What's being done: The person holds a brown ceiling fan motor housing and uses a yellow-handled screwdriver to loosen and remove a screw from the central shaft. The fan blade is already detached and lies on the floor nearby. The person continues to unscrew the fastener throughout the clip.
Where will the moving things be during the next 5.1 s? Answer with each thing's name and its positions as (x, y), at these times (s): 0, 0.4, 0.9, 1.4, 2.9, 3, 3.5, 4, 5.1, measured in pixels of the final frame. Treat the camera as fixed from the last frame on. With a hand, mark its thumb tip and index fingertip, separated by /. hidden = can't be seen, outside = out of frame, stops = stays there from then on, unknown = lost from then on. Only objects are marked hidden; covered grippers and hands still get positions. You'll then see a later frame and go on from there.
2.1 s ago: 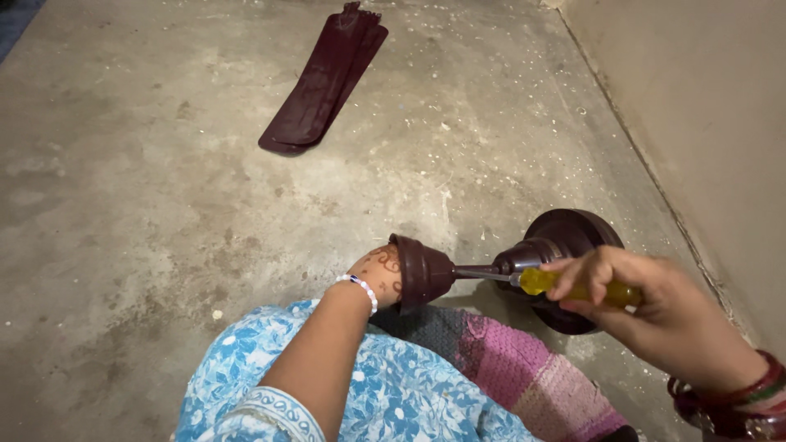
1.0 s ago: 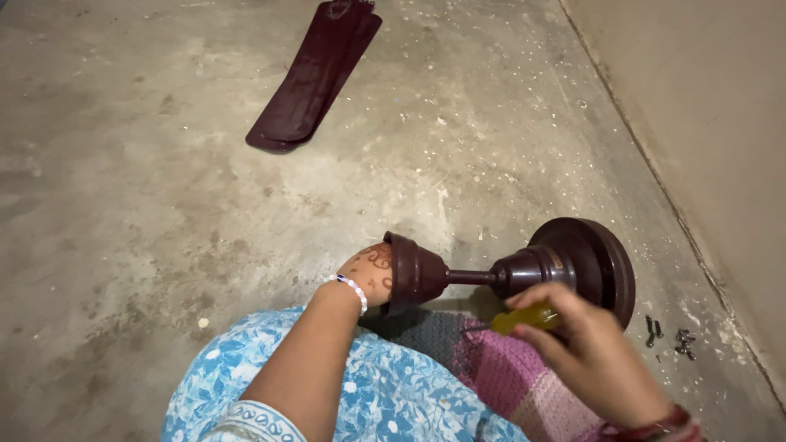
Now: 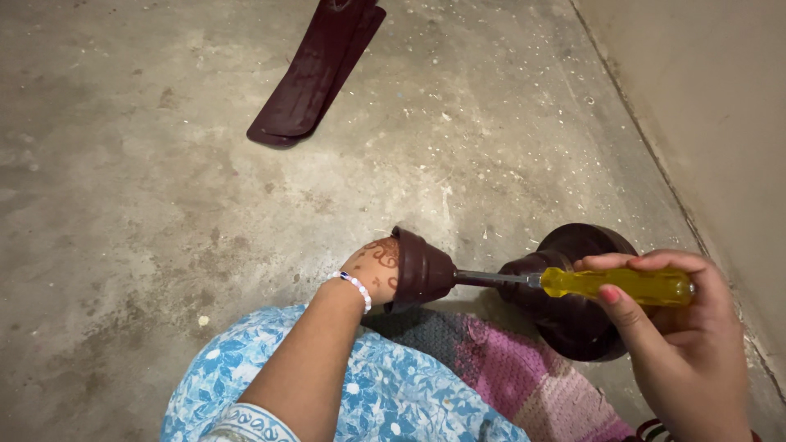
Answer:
yellow-handled screwdriver: (572, 284) (569, 285) (569, 284) (555, 286) (504, 302) (505, 298) (497, 301) (513, 295) (590, 315)
brown ceiling fan motor housing with shaft and canopy: (533, 270) (533, 269) (533, 268) (531, 266) (547, 283) (548, 285) (549, 292) (555, 285) (539, 275)
right hand: (612, 292)/(634, 265) (601, 292)/(626, 268) (598, 292)/(626, 271) (579, 301)/(597, 281) (471, 295)/(470, 267) (470, 295)/(468, 267) (466, 303)/(466, 266) (494, 296)/(492, 272) (623, 340)/(644, 317)

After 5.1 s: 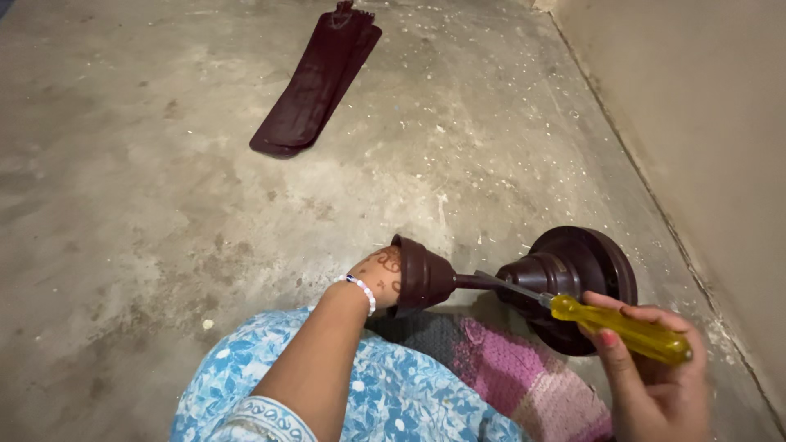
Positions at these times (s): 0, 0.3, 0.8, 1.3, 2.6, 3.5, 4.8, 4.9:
yellow-handled screwdriver: (580, 313) (562, 313) (570, 316) (564, 318) (570, 301) (559, 296) (564, 295) (561, 289)
right hand: (610, 335)/(628, 314) (592, 332)/(622, 313) (604, 326)/(636, 321) (587, 324)/(626, 327) (586, 304)/(624, 302) (579, 314)/(609, 288) (586, 301)/(626, 291) (579, 302)/(612, 279)

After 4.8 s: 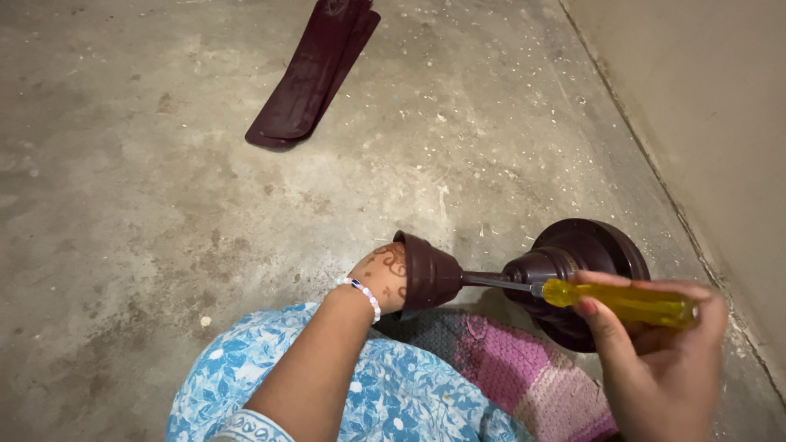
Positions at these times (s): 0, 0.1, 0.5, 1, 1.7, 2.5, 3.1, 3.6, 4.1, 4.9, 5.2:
yellow-handled screwdriver: (575, 295) (572, 289) (579, 292) (561, 300) (473, 352) (595, 333) (597, 312) (583, 307) (583, 310) (582, 271) (583, 283)
brown ceiling fan motor housing with shaft and canopy: (536, 273) (535, 271) (537, 270) (536, 273) (548, 287) (545, 280) (541, 279) (542, 279) (542, 281) (538, 293) (536, 296)
right hand: (598, 302)/(643, 291) (591, 303)/(628, 279) (603, 302)/(643, 281) (572, 314)/(620, 303) (514, 365)/(499, 333) (563, 325)/(543, 319) (580, 317)/(600, 300) (566, 309)/(586, 296) (562, 310)/(581, 298) (567, 284)/(584, 257) (550, 291)/(577, 274)

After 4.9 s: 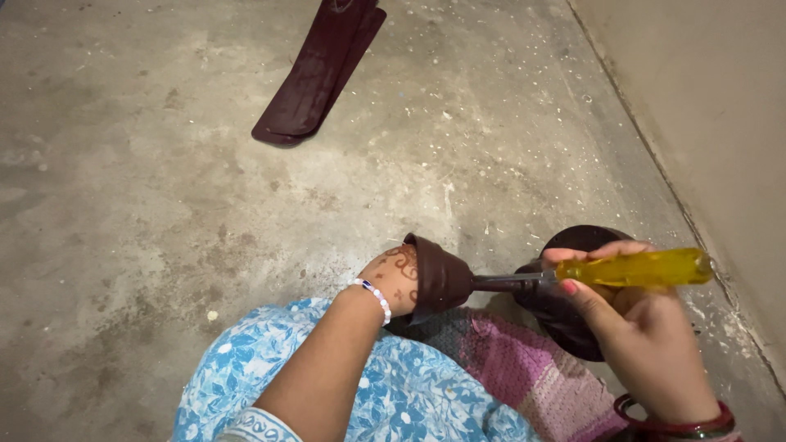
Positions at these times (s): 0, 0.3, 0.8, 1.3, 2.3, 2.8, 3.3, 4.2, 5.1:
yellow-handled screwdriver: (589, 271) (590, 284) (597, 293) (593, 295) (575, 275) (589, 285) (579, 275) (595, 287) (583, 267)
brown ceiling fan motor housing with shaft and canopy: (543, 292) (541, 295) (543, 280) (543, 281) (540, 305) (541, 302) (542, 308) stops
right hand: (574, 285)/(591, 258) (557, 292)/(584, 275) (573, 297)/(598, 280) (569, 298)/(597, 284) (559, 296)/(567, 265) (561, 293)/(577, 273) (551, 289)/(566, 265) (570, 286)/(589, 275) (551, 277)/(574, 261)

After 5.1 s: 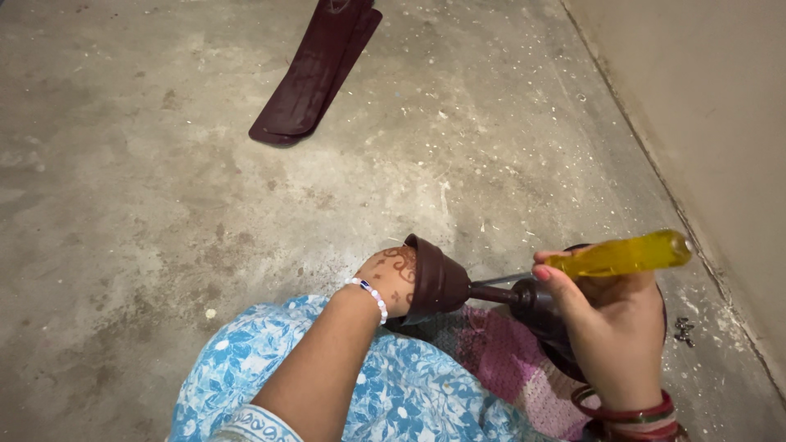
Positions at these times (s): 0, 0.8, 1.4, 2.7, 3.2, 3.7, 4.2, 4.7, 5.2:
yellow-handled screwdriver: (577, 264) (570, 266) (608, 291) (576, 258) (585, 270) (578, 254) (604, 270) (585, 278) (584, 278)
right hand: (546, 274)/(569, 258) (530, 284)/(546, 271) (624, 281)/(618, 267) (577, 259)/(608, 236) (590, 265)/(603, 251) (583, 255)/(639, 193) (618, 260)/(715, 245) (597, 266)/(679, 252) (598, 268)/(674, 254)

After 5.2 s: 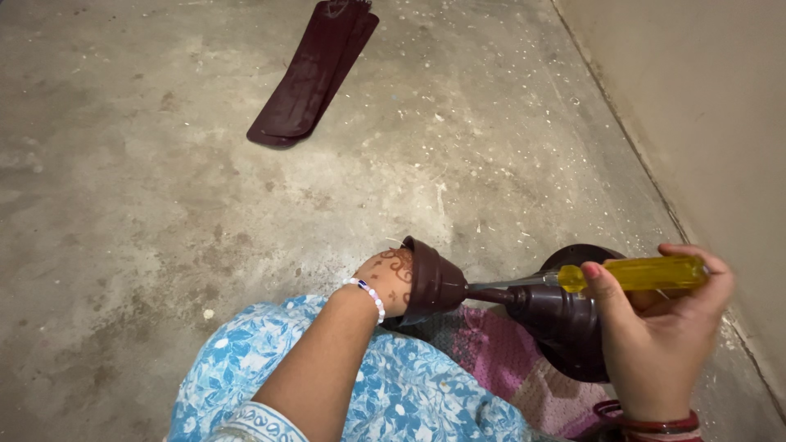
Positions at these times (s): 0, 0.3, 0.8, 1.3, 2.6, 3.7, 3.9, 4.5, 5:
yellow-handled screwdriver: (580, 277) (578, 278) (577, 261) (591, 277) (580, 278) (556, 261) (558, 263) (568, 273) (572, 264)
right hand: (593, 268)/(667, 254) (591, 269)/(664, 257) (583, 268)/(642, 228) (599, 286)/(637, 243) (591, 271)/(658, 254) (552, 269)/(601, 224) (569, 270)/(599, 222) (582, 268)/(597, 241) (599, 270)/(651, 211)

